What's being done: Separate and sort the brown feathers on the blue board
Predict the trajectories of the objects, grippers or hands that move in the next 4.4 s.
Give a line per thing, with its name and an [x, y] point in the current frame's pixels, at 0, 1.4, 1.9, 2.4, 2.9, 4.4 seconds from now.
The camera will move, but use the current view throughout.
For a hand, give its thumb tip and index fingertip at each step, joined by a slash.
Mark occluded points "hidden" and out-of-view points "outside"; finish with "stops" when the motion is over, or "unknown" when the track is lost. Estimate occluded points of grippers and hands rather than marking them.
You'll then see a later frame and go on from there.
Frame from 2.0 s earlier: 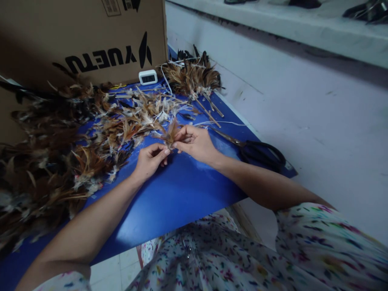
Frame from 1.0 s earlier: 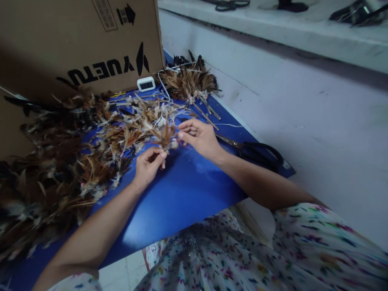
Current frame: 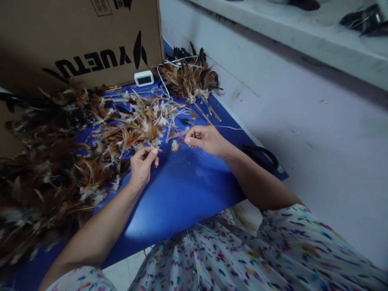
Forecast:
small brown feather bundle: [152, 135] [169, 145] [161, 143] [158, 140] [171, 146] [175, 147]
left hand: [158, 150]/[156, 152] [170, 158]/[167, 160] [165, 155]/[162, 157] [163, 153]/[161, 156] [172, 160]/[170, 162] [172, 162]/[172, 162]
right hand: [185, 141]/[187, 141] [176, 154]/[176, 155] [179, 154]/[178, 156] [188, 156]/[185, 159] [182, 158]/[179, 161] [174, 161]/[173, 156]

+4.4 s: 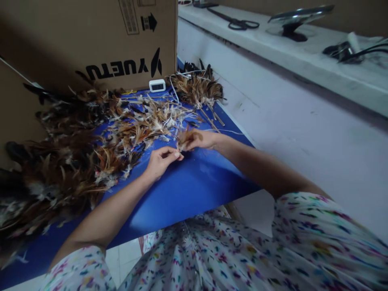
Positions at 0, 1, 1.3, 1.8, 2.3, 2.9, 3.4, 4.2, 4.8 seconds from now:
small brown feather bundle: [184, 141] [179, 142] [180, 142] [180, 144] [178, 148] [178, 147] [179, 149] [178, 151] [180, 153]
left hand: [181, 154]/[180, 155] [174, 152]/[175, 154] [177, 154]/[179, 152] [175, 149]/[173, 152] [176, 152]/[175, 153] [177, 151]/[174, 154] [180, 154]/[177, 157] stops
right hand: [183, 152]/[181, 150] [178, 150]/[181, 150] [179, 150]/[182, 151] [179, 152]/[182, 152] [178, 155]/[181, 155] [180, 152]/[181, 154] [182, 154]/[182, 157] [182, 155]/[181, 158] [185, 154]/[179, 154]

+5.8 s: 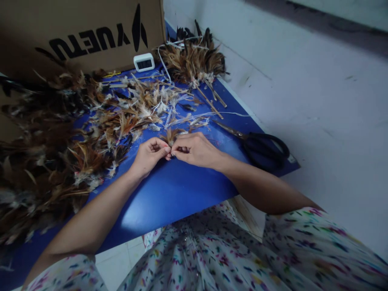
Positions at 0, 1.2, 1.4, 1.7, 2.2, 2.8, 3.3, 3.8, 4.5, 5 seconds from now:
left hand: [174, 149]/[167, 149] [166, 147]/[162, 146] [166, 146]/[161, 145] [166, 145]/[160, 143] [166, 145]/[160, 141] [166, 143]/[155, 138] [166, 143]/[152, 136] stops
right hand: [175, 152]/[172, 155] [170, 145]/[167, 143] [169, 145]/[166, 142] [167, 144]/[167, 143] [166, 143]/[165, 143] [166, 143]/[165, 144] [166, 143]/[166, 145] [165, 144]/[167, 146] [166, 144]/[170, 145] [168, 142]/[169, 144]

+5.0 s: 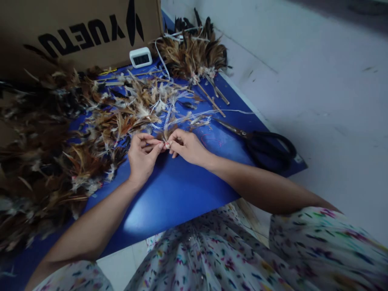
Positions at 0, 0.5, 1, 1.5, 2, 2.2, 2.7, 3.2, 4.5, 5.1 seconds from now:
left hand: [164, 144]/[150, 139] [164, 144]/[151, 139] [166, 145]/[153, 138] [168, 147]/[161, 143] [167, 147]/[163, 144] [166, 148]/[164, 147] [165, 149]/[166, 148] [165, 149]/[166, 148] [164, 148]/[164, 144] [166, 150]/[169, 148]
right hand: [168, 143]/[169, 145] [164, 147]/[165, 143] [163, 144]/[168, 138] [163, 140]/[172, 137] [163, 145]/[171, 141] [163, 147]/[171, 142] [166, 148]/[171, 143] [165, 148]/[170, 145] [165, 148]/[171, 145] [167, 144]/[173, 142]

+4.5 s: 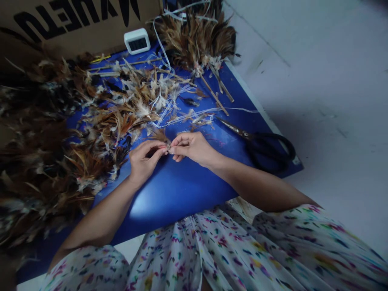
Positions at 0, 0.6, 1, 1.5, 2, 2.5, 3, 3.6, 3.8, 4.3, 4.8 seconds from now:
small brown feather bundle: [161, 138] [164, 137] [165, 138] [164, 139] [162, 140] [166, 143] [167, 143] [166, 144] stops

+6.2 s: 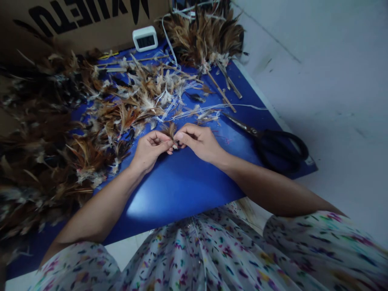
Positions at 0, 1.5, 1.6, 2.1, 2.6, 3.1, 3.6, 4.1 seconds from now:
left hand: [175, 143]/[169, 142] [172, 142]/[162, 138] [171, 142]/[162, 138] [172, 143]/[160, 138] [172, 142]/[158, 137] [173, 142]/[158, 137] [174, 143]/[159, 138] [176, 146]/[162, 140]
right hand: [175, 136]/[177, 142] [170, 139]/[171, 137] [169, 137]/[171, 138] [169, 141]/[172, 141] [171, 140]/[173, 143] [172, 140]/[172, 143] [174, 142]/[174, 145] [176, 144]/[179, 147]

